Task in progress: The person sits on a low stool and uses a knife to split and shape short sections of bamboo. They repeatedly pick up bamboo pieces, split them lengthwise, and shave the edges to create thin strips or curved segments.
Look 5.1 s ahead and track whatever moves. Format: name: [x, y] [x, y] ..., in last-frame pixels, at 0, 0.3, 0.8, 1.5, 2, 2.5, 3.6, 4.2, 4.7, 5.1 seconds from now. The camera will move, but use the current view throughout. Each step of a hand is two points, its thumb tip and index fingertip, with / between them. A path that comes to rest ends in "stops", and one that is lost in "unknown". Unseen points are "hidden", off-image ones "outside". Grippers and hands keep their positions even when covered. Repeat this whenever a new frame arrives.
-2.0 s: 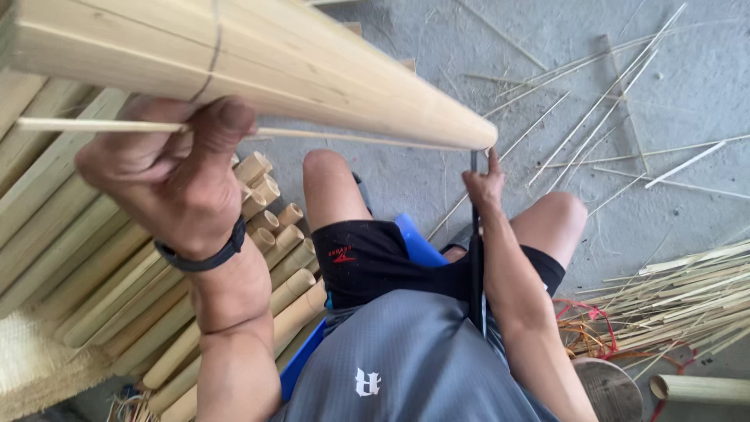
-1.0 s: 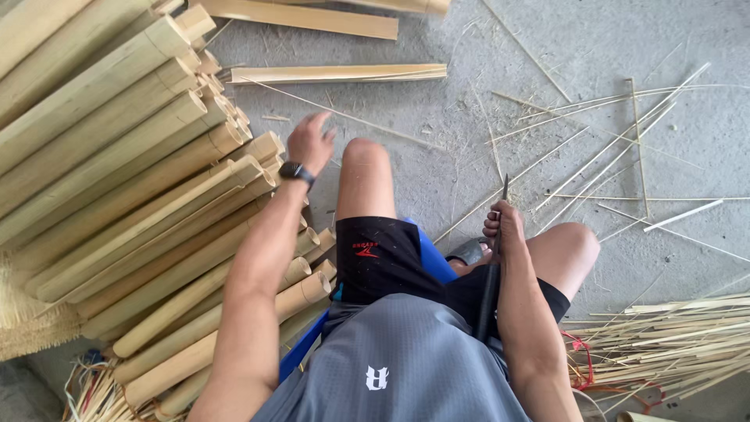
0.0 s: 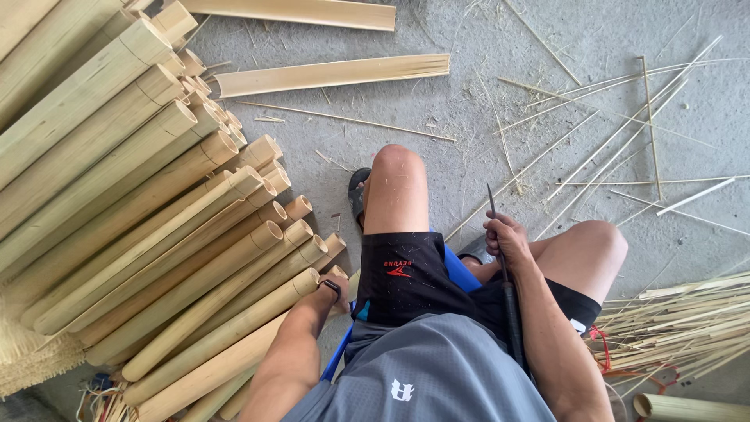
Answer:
long knife with black handle: [505, 270] [501, 269] [494, 265] [556, 299] [562, 298] [529, 284] [547, 303] [538, 271] [547, 294] [526, 270]
bamboo tube: [234, 358] [230, 366] [209, 150] [569, 181] [618, 199] [646, 195] [609, 171] [587, 181] [576, 194] [567, 168]
left hand: [346, 305]/[347, 287] [329, 307]/[328, 293] [180, 138]/[115, 76] [523, 148]/[528, 50] [541, 189]/[570, 87] [542, 193]/[578, 106] [553, 134]/[559, 122] [522, 199]/[545, 184] [535, 222]/[544, 204] [522, 196]/[531, 177]
right hand: [486, 224]/[486, 213] [486, 225]/[485, 212] [481, 218]/[479, 204] [558, 248]/[558, 203] [555, 266]/[618, 167] [525, 229]/[570, 152] [530, 253]/[547, 185] [522, 246]/[618, 165] [529, 269]/[606, 174] [512, 242]/[560, 157]

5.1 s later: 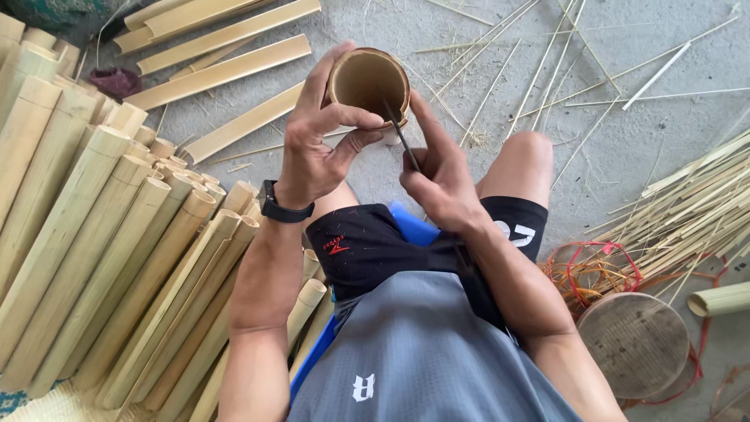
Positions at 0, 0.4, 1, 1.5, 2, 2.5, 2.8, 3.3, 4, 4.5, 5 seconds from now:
long knife with black handle: [436, 202] [426, 204] [438, 192] [441, 216] [429, 204] [436, 211] [433, 197] [425, 204] [434, 217] [428, 205] [431, 202]
bamboo tube: [369, 94] [379, 105] [385, 85] [376, 93] [379, 102] [380, 93] [374, 90] [379, 101] [383, 89] [386, 98] [386, 100]
left hand: [390, 137]/[378, 116] [391, 150]/[389, 125] [398, 138]/[392, 122] [386, 128]/[381, 116] [393, 140]/[389, 119] [393, 133]/[385, 119] [389, 136]/[380, 120] [392, 143]/[386, 121] [394, 128]/[387, 114] [393, 145]/[390, 121] [395, 151]/[384, 139]
right hand: [414, 181]/[421, 92] [413, 191]/[436, 93] [414, 183]/[435, 86] [412, 171]/[420, 93] [411, 185]/[438, 87] [403, 167]/[416, 95] [414, 183]/[428, 96] [412, 191]/[439, 94] [407, 169]/[420, 103] [415, 194]/[442, 96] [408, 187]/[433, 86]

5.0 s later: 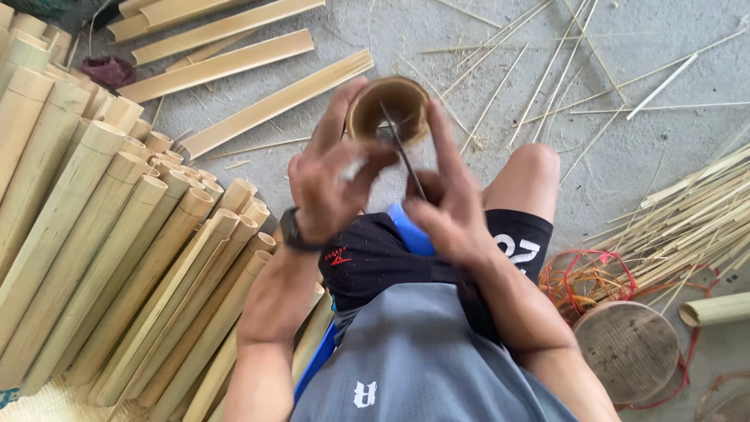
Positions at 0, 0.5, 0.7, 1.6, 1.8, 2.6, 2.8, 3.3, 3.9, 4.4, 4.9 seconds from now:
long knife with black handle: [431, 213] [429, 215] [425, 218] [427, 214] [433, 220] [426, 217] [427, 224] [432, 225] [426, 218] [433, 224] [418, 222]
bamboo tube: [388, 113] [384, 109] [384, 114] [378, 108] [377, 93] [385, 108] [383, 115] [370, 108] [388, 111] [383, 103] [381, 119]
left hand: [397, 163]/[385, 151] [388, 155]/[383, 139] [391, 158]/[387, 139] [382, 142]/[366, 131] [379, 138]/[367, 128] [392, 152]/[384, 135] [389, 159]/[376, 149] [382, 149]/[371, 137] [393, 157]/[389, 138] [389, 152]/[381, 138] [393, 167]/[389, 146]
right hand: [409, 199]/[434, 99] [412, 203]/[431, 114] [412, 205]/[439, 114] [412, 197]/[432, 102] [404, 181]/[425, 98] [412, 202]/[441, 103] [408, 216]/[438, 99] [408, 197]/[420, 111] [411, 206]/[445, 103] [406, 177]/[415, 116] [406, 212]/[435, 113]

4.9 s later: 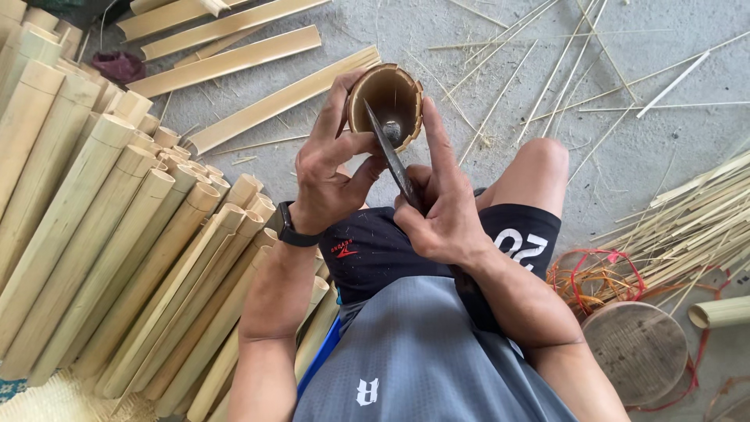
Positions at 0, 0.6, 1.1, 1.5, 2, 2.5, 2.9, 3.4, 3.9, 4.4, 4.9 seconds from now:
long knife with black handle: [422, 213] [426, 212] [437, 216] [424, 213] [428, 208] [436, 216] [437, 212] [454, 216] [520, 200] [420, 142] [449, 219]
bamboo tube: [384, 107] [385, 107] [373, 97] [383, 107] [379, 110] [383, 98] [375, 86] [377, 97] [316, 136] [345, 192] [358, 102]
split bamboo half: hidden hidden hidden hidden hidden hidden hidden hidden [549, 83] [262, 40] [211, 71]
left hand: [396, 157]/[392, 134] [397, 160]/[381, 141] [381, 150]/[369, 137] [395, 159]/[392, 136] [398, 158]/[385, 141] [389, 141]/[378, 129] [394, 144]/[377, 130] [395, 154]/[371, 138] [338, 186]/[314, 174] [368, 246]/[360, 239] [394, 147]/[382, 132]
right hand: [409, 202]/[440, 101] [411, 210]/[436, 97] [410, 184]/[424, 106] [411, 203]/[440, 102] [410, 211]/[426, 100] [403, 170]/[413, 105] [405, 157]/[407, 113] [415, 156]/[410, 132] [526, 125]/[531, 122] [366, 58]/[351, 41] [417, 193]/[414, 108]

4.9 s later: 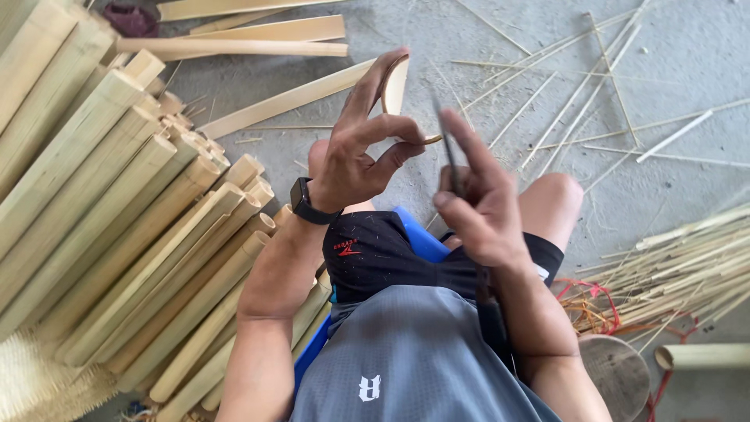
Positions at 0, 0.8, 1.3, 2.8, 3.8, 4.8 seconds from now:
long knife with black handle: [469, 229] [440, 215] [438, 209] [439, 212] [445, 216] [447, 210]
bamboo tube: [396, 100] [384, 99] [393, 102] [403, 123] [419, 132] [413, 129]
left hand: [423, 150]/[416, 134] [412, 146]/[404, 127] [416, 145]/[410, 129] [420, 154]/[414, 142] [425, 164]/[422, 150] [416, 159]/[412, 144]
right hand: [440, 199]/[450, 114] [416, 185]/[416, 103] [429, 196]/[446, 113] [427, 199]/[451, 108] [437, 211]/[475, 121] [431, 204]/[464, 115]

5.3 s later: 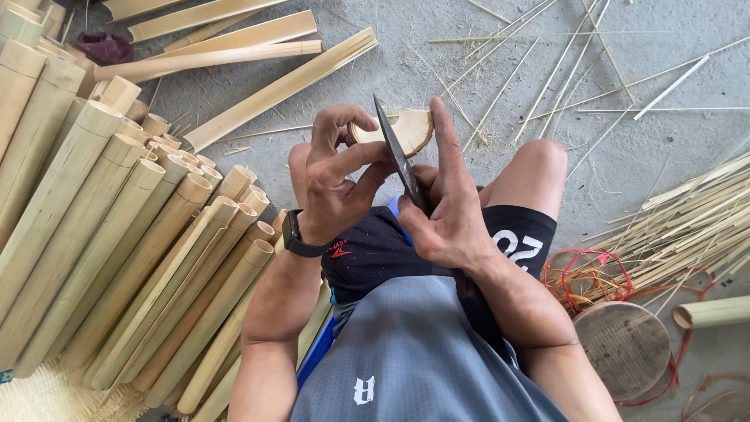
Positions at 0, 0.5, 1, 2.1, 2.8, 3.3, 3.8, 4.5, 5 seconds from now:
long knife with black handle: [424, 211] [427, 204] [422, 208] [434, 204] [423, 210] [428, 210] [425, 212] [432, 191] [439, 211]
bamboo tube: [393, 130] [389, 123] [398, 128] [398, 124] [401, 130] [404, 120] [409, 127] [415, 100] [416, 99]
left hand: [403, 162]/[397, 148] [392, 154]/[386, 141] [397, 160]/[392, 145] [390, 157]/[385, 144] [395, 158]/[393, 145] [389, 151]/[380, 141] [392, 160]/[390, 155] [392, 151]/[395, 142] [389, 140]/[389, 136]
right hand: [413, 202]/[451, 106] [405, 183]/[430, 86] [412, 198]/[450, 98] [416, 190]/[431, 110] [409, 201]/[443, 102] [398, 172]/[420, 96] [413, 205]/[457, 105] [412, 184]/[447, 76] [408, 160]/[417, 108]

